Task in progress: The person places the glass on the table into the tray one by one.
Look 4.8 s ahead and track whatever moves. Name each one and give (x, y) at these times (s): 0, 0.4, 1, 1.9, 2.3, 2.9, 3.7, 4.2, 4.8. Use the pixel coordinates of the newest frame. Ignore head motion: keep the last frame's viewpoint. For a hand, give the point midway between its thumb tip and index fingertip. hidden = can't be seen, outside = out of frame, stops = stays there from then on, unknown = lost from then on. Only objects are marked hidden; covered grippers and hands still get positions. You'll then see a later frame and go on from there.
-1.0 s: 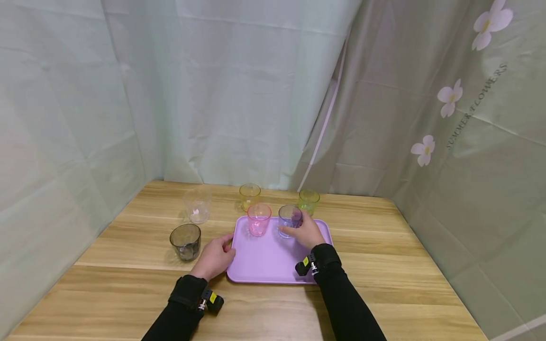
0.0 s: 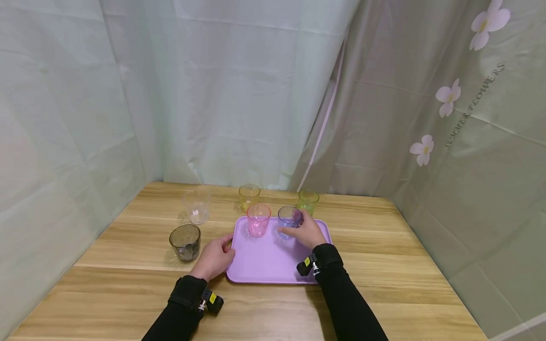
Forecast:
right hand: (279, 220) (281, 218) (282, 214) (290, 208) (297, 204) (306, 202) (307, 201) unknown

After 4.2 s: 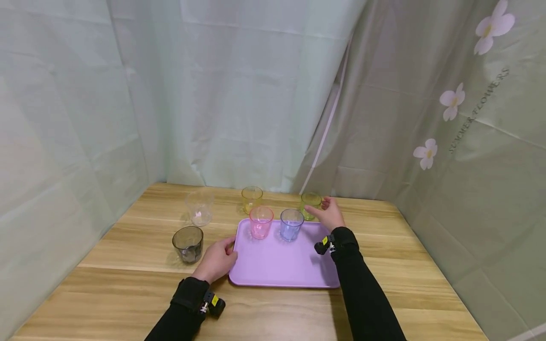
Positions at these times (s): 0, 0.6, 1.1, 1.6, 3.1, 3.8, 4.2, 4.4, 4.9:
green glass: (311, 205) (311, 205) (311, 205) (311, 204) (313, 202) (316, 197) (318, 194) (318, 192) (318, 189)

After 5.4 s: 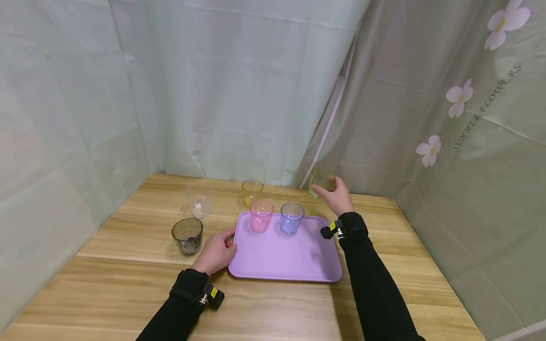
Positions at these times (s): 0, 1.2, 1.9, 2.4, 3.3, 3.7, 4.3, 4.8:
green glass: (322, 183) (328, 188) (329, 193) (327, 197) (325, 206) (324, 211) (322, 216) (320, 218)
right hand: (313, 182) (318, 186) (320, 193) (318, 197) (314, 207) (314, 212) (313, 217) (310, 220)

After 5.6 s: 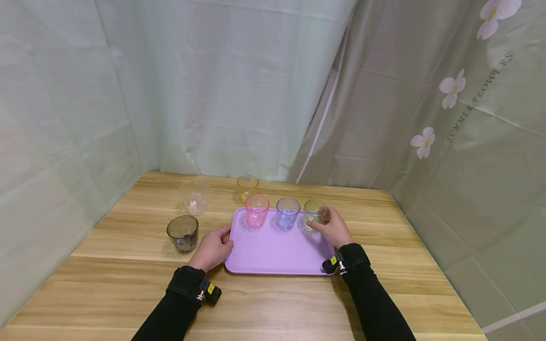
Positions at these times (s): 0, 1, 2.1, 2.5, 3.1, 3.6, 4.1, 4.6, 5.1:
left hand: (222, 235) (222, 235) (226, 224) (220, 203) (179, 187) (172, 214) (174, 230) (175, 236) (177, 237)
right hand: (305, 216) (306, 216) (319, 213) (326, 217) (329, 232) (329, 244) (327, 249) (324, 254) (325, 255)

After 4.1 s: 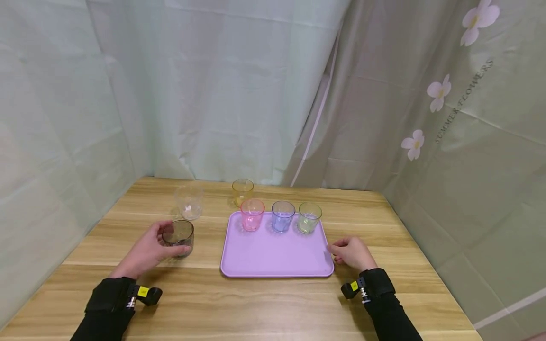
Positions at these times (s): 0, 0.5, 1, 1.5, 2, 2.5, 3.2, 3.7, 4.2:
dark smoky gray glass: (178, 238) (178, 239) (179, 240) (181, 238) (185, 235) (192, 231) (202, 227) (212, 224) (223, 223)
left hand: (169, 235) (171, 241) (172, 241) (174, 238) (177, 234) (184, 231) (194, 227) (203, 227) (213, 225)

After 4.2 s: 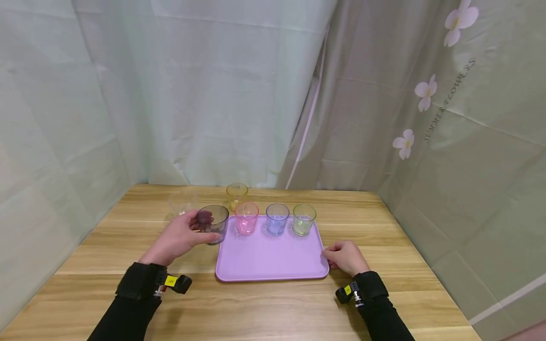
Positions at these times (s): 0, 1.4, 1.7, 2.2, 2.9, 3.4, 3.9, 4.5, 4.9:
dark smoky gray glass: (213, 224) (241, 222) (246, 222) (254, 222) (265, 226) (275, 229) (285, 232) (297, 236) (304, 239)
left hand: (207, 228) (234, 226) (239, 226) (248, 227) (259, 231) (267, 232) (278, 236) (290, 240) (295, 242)

